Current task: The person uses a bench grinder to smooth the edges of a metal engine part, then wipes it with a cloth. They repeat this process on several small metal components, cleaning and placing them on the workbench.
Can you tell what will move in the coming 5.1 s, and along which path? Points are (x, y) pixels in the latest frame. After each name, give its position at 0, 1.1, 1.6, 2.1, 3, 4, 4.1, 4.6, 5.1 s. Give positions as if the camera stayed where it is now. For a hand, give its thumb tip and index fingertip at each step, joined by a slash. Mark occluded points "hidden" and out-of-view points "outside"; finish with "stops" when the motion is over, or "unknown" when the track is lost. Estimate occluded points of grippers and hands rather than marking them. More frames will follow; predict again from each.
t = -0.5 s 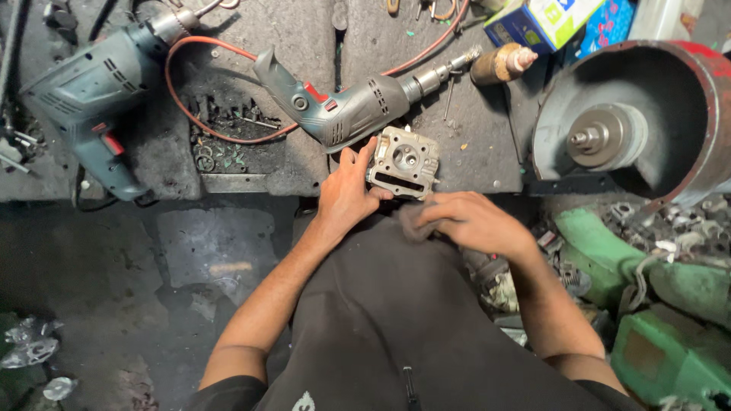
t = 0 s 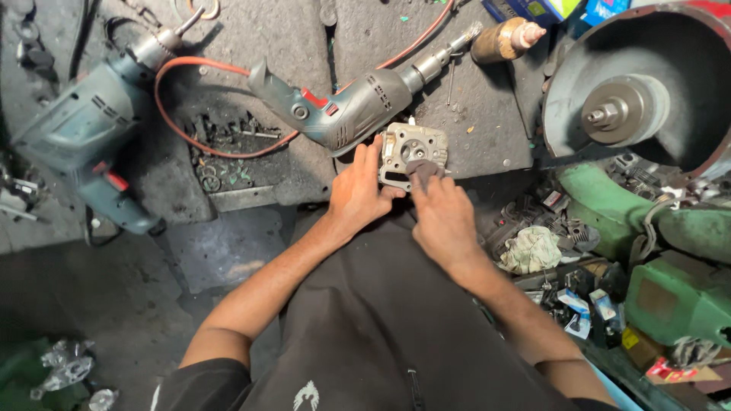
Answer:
small metal cylinder head: (412, 156) (411, 155) (413, 149) (360, 237) (286, 393) outside outside outside outside
dirty brown cloth: (424, 174) (487, 129) (471, 117) (471, 117) hidden hidden hidden hidden hidden
left hand: (402, 193)/(377, 135) (404, 195)/(383, 135) (401, 187)/(415, 111) (314, 267)/(333, 211) outside/(259, 380) outside (303, 407)/(294, 397) outside outside
right hand: (426, 214)/(414, 173) (466, 129)/(464, 88) (471, 122)/(482, 85) (444, 126)/(434, 117) (254, 392)/(245, 398) outside outside outside outside

